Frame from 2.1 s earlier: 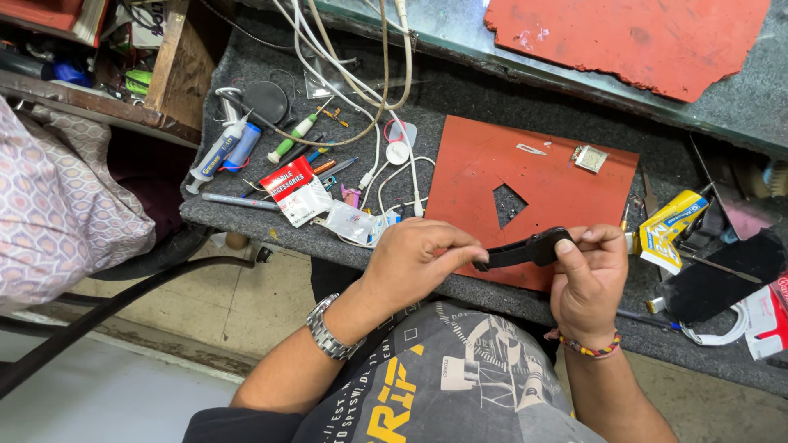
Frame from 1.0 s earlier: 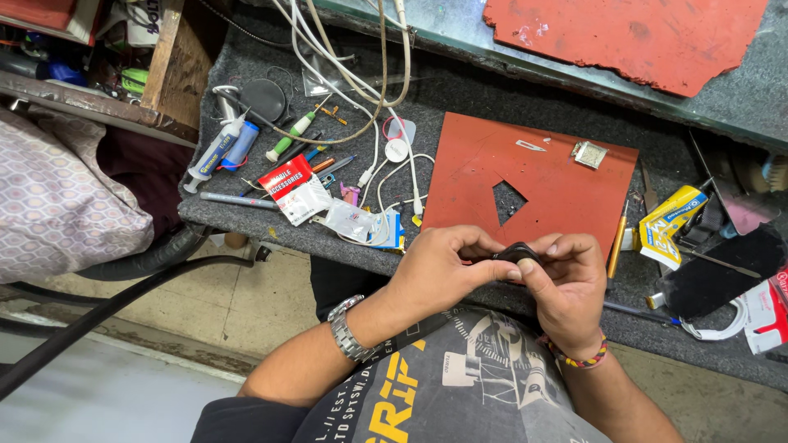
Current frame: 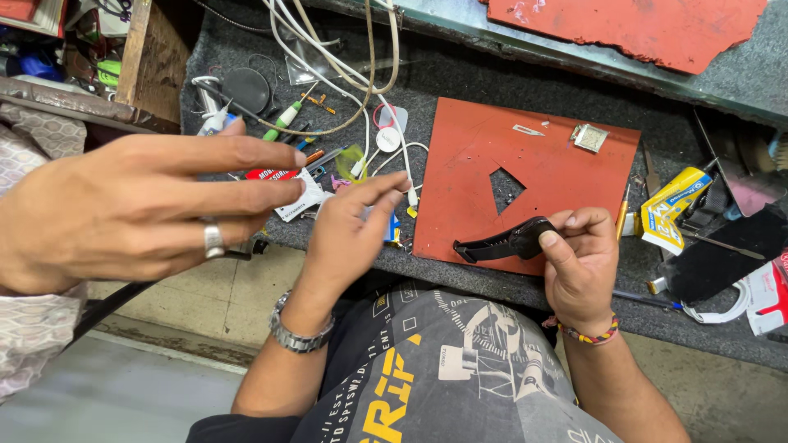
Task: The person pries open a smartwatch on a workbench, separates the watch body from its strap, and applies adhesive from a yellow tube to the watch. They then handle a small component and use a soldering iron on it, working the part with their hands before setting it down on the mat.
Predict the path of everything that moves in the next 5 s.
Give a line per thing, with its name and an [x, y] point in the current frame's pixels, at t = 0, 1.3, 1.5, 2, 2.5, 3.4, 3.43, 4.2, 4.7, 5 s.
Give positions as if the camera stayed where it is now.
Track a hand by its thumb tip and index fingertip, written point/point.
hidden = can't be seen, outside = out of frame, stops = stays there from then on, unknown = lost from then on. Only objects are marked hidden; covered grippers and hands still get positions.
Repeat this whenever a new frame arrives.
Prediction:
black smartwatch with strap: [524, 239] [420, 232] [421, 235] [462, 251] [479, 267] [492, 260] [492, 261] [479, 250] [473, 282] [485, 274]
yellow rubber band: [350, 161] [358, 151] [385, 158] [465, 231] [536, 242] [542, 240] [542, 240] [546, 246] [497, 247] [489, 243]
left hand: [396, 196]/[402, 178] [424, 251]/[419, 223] [428, 254]/[424, 226] [455, 274]/[459, 244] [468, 287]/[477, 257] [491, 290]/[492, 236] [490, 289]/[491, 236] [475, 269]/[475, 238] [493, 298]/[475, 241] [479, 297]/[472, 224]
right hand: [547, 237]/[572, 226] [374, 169]/[371, 156] [400, 168]/[401, 158] [483, 236]/[475, 235] [591, 273]/[551, 259] [510, 275]/[516, 247] [509, 275]/[516, 248] [521, 275]/[511, 255] [500, 274]/[485, 254] [515, 251]/[489, 242]

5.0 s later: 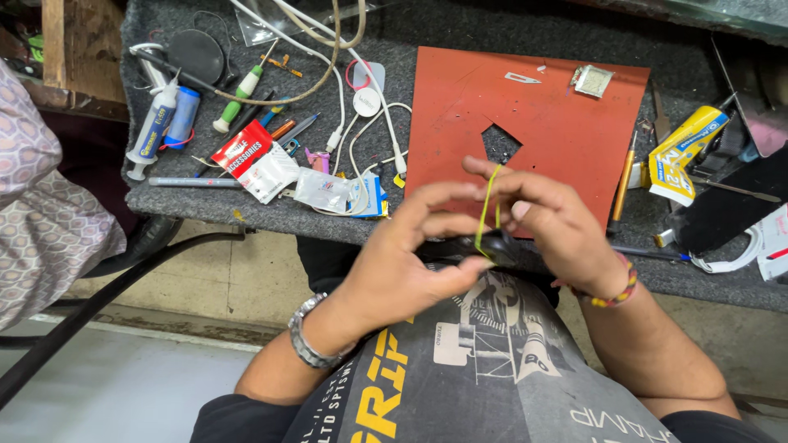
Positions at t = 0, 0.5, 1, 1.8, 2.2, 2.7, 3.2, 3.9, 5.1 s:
black smartwatch with strap: [483, 247] [425, 196] [497, 257] [500, 253] [487, 245] [463, 215] [251, 105] stops
yellow rubber band: [485, 213] [508, 203] [496, 224] [532, 246] [490, 245] [470, 213] [256, 98] stops
small silver square component: [592, 81] [592, 81] [592, 81] [592, 81] [592, 81] [592, 81] [592, 81] [592, 81] [585, 97]
left hand: [478, 269]/[466, 191] [415, 207]/[421, 176] [485, 269]/[485, 243] [473, 265]/[480, 226] [480, 259]/[473, 231] [439, 239]/[441, 196] [253, 136]/[226, 110] [420, 180]/[420, 157] [278, 129]/[209, 74]
right hand: [514, 216]/[486, 209] [741, 220]/[729, 215] [493, 220]/[470, 188] [594, 242]/[594, 198] [505, 261]/[498, 232] [513, 231]/[496, 209] [562, 198]/[562, 180] [579, 126]/[591, 90] [571, 107]/[579, 95]

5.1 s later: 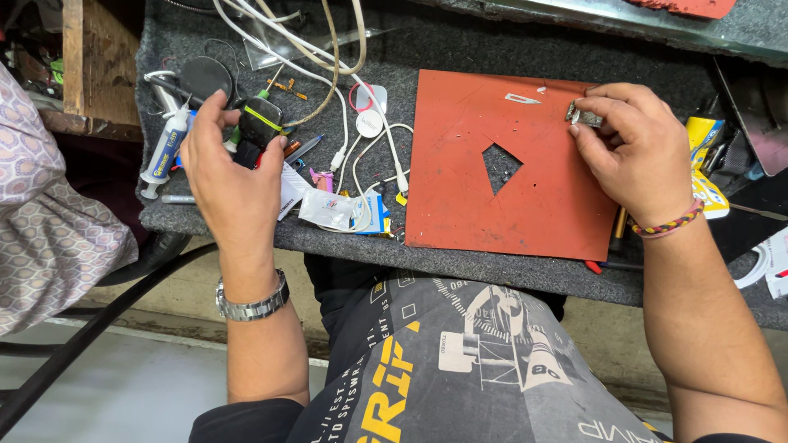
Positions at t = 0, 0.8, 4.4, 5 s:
small silver square component: [586, 116] [493, 214] [450, 187] [450, 187]
left hand: [285, 145]/[219, 96] [459, 217]/[462, 181] [138, 242]/[74, 219] [506, 308]/[513, 273]
right hand: [574, 123]/[582, 111] [493, 226]/[487, 199] [492, 232]/[503, 214] [590, 258]/[592, 213]

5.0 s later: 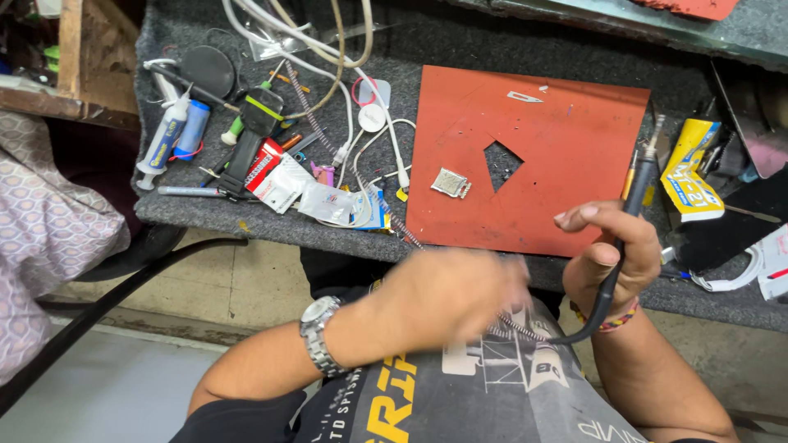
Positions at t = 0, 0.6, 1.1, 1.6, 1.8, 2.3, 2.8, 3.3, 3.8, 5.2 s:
small silver square component: [451, 183] [457, 169] [451, 154] [440, 158] [439, 156] [444, 154] [450, 151] [450, 154] [441, 161] [439, 162]
black soldering iron: [638, 191] [550, 163] [540, 164] [523, 196] [518, 198] [512, 202] [506, 199] [509, 192] [505, 197] [507, 201]
left hand: [506, 306]/[513, 270] [448, 182]/[444, 170] [449, 167]/[446, 155] [442, 176]/[439, 149] [442, 176]/[439, 149] [444, 175]/[443, 150] [451, 163]/[446, 155] [449, 168]/[447, 155] [439, 180]/[442, 152] [439, 181]/[441, 152]
right hand: [590, 255]/[592, 211] [565, 209]/[540, 166] [556, 179]/[552, 167] [515, 203]/[532, 199] [510, 206]/[527, 202] [506, 213]/[512, 206] [502, 213]/[502, 208] [504, 211]/[504, 206] [497, 208]/[505, 202] [499, 209]/[512, 205]

